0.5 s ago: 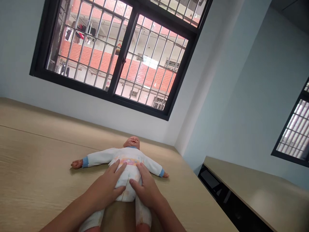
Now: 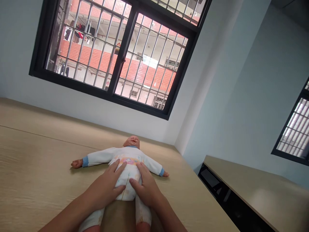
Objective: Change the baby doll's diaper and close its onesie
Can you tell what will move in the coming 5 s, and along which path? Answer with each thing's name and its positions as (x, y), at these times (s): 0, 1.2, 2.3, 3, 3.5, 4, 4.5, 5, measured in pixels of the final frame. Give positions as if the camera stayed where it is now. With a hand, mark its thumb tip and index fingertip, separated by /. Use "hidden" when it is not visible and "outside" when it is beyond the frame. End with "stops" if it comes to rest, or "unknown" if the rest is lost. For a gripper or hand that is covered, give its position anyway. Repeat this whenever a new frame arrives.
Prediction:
right hand: (132, 180)/(137, 163) (132, 181)/(136, 163) (143, 169)/(142, 165) (141, 170)/(139, 169) (147, 168)/(148, 173) (146, 166)/(145, 172) (144, 167)/(143, 171) (142, 165)/(145, 172)

